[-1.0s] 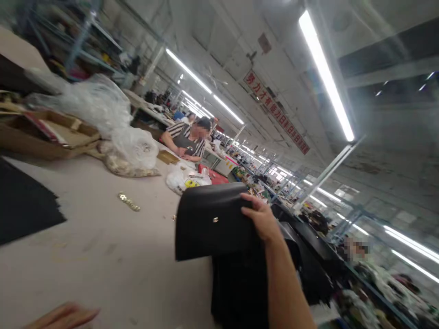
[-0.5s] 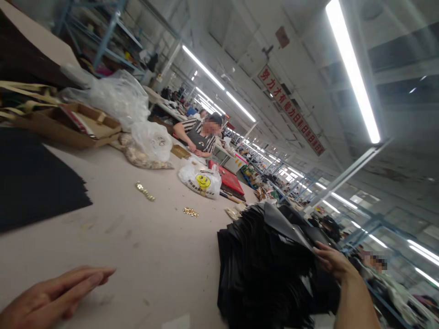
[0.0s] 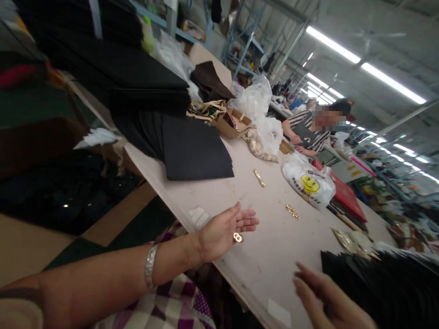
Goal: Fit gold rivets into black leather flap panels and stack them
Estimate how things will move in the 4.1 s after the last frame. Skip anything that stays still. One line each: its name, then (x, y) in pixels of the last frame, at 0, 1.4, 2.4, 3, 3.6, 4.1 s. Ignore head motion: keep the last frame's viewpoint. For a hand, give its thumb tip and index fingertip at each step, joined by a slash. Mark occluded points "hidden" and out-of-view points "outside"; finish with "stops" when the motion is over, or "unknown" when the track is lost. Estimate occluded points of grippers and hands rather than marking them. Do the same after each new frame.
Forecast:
black leather flap panel: (195, 149) (195, 149) (193, 149) (197, 202) (194, 207) (240, 220)
gold rivet: (237, 238) hidden hidden (194, 205) hidden hidden
left hand: (239, 202)/(257, 214) (205, 195)/(221, 186) (150, 159)/(154, 165) (174, 191)/(176, 201) (183, 197)/(190, 206) (215, 238)/(242, 222)

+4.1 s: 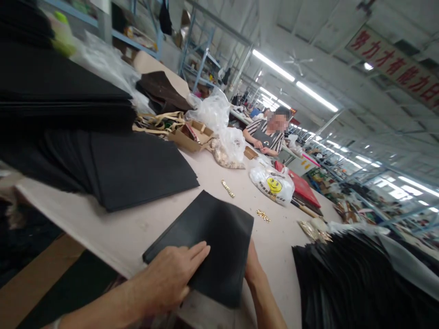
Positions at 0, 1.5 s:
black leather flap panel: (209, 245) (200, 244)
left hand: (176, 283)/(210, 249) (200, 297)/(196, 276)
right hand: (235, 232)/(233, 232) (203, 254)/(203, 259)

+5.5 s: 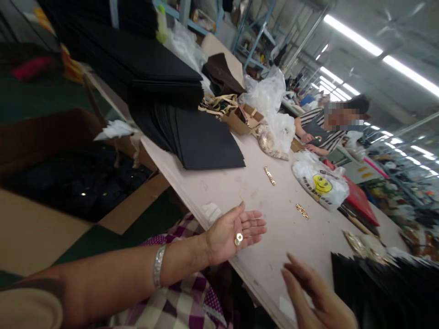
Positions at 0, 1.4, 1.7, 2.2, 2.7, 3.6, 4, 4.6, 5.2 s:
black leather flap panel: (207, 140) (207, 140) (200, 139) (199, 170) (196, 181) (208, 172) (246, 210) stops
gold rivet: hidden (185, 184) (172, 185) hidden hidden hidden hidden hidden hidden
left hand: (242, 202)/(260, 215) (190, 170)/(199, 169) (171, 161)/(188, 163) (174, 167)/(176, 171) (178, 182)/(184, 187) (202, 193)/(212, 177) (230, 235)/(251, 216) (231, 246)/(250, 221) (243, 251)/(247, 224)
right hand: (271, 274)/(273, 256) (219, 187)/(221, 187) (208, 144)/(210, 144) (201, 173)/(202, 175) (197, 184)/(200, 184) (213, 177)/(223, 169) (272, 210)/(271, 208) (308, 217)/(304, 217) (282, 208)/(279, 211)

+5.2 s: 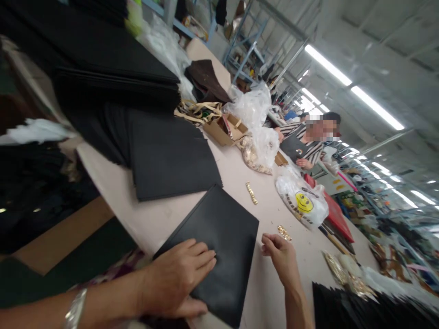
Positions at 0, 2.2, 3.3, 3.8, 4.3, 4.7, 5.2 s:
black leather flap panel: (218, 249) (361, 277) hidden hidden hidden hidden hidden
gold rivet: hidden hidden (199, 290) (182, 268) hidden hidden hidden
right hand: (264, 237)/(261, 239) (413, 262)/(402, 254) outside/(263, 317) (187, 274)/(186, 263) (171, 241)/(171, 241) (122, 224)/(110, 222) (177, 179)/(171, 179)

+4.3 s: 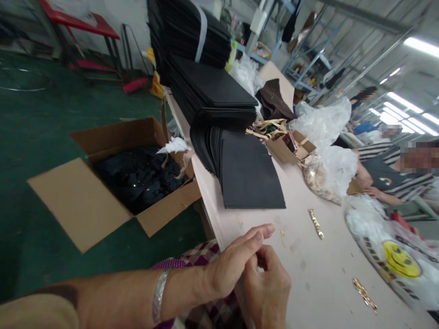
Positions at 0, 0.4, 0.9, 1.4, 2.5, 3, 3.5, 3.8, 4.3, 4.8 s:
black leather flap panel: (251, 172) (251, 172) (251, 176) (244, 231) (240, 233) (281, 265) (287, 278) (280, 282) (284, 281) (289, 291)
gold rivet: hidden hidden hidden (241, 237) hidden hidden hidden hidden hidden (295, 302)
left hand: (258, 232)/(271, 230) (219, 190)/(234, 192) (210, 189)/(214, 189) (228, 225)/(229, 230) (242, 228)/(243, 239) (309, 304)/(304, 282) (275, 319)/(312, 312) outside/(302, 314) outside/(300, 312) outside/(296, 318)
right hand: (252, 251)/(249, 250) (226, 226)/(216, 220) (251, 191)/(244, 190) (244, 237)/(243, 233) (251, 228)/(257, 227) (308, 282)/(308, 280) unknown

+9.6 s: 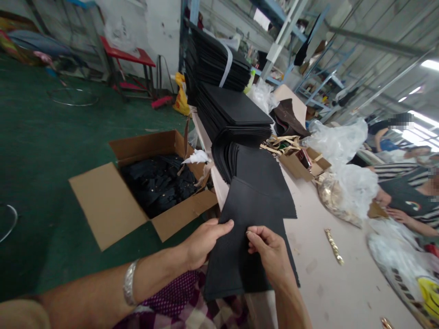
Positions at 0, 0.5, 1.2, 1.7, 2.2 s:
black leather flap panel: (248, 239) (252, 244) (300, 310) (301, 305) (305, 308)
left hand: (238, 223)/(240, 232) (255, 239)/(256, 242) outside outside outside
right hand: (248, 232)/(246, 234) (265, 242)/(273, 238) outside outside (320, 325)/outside

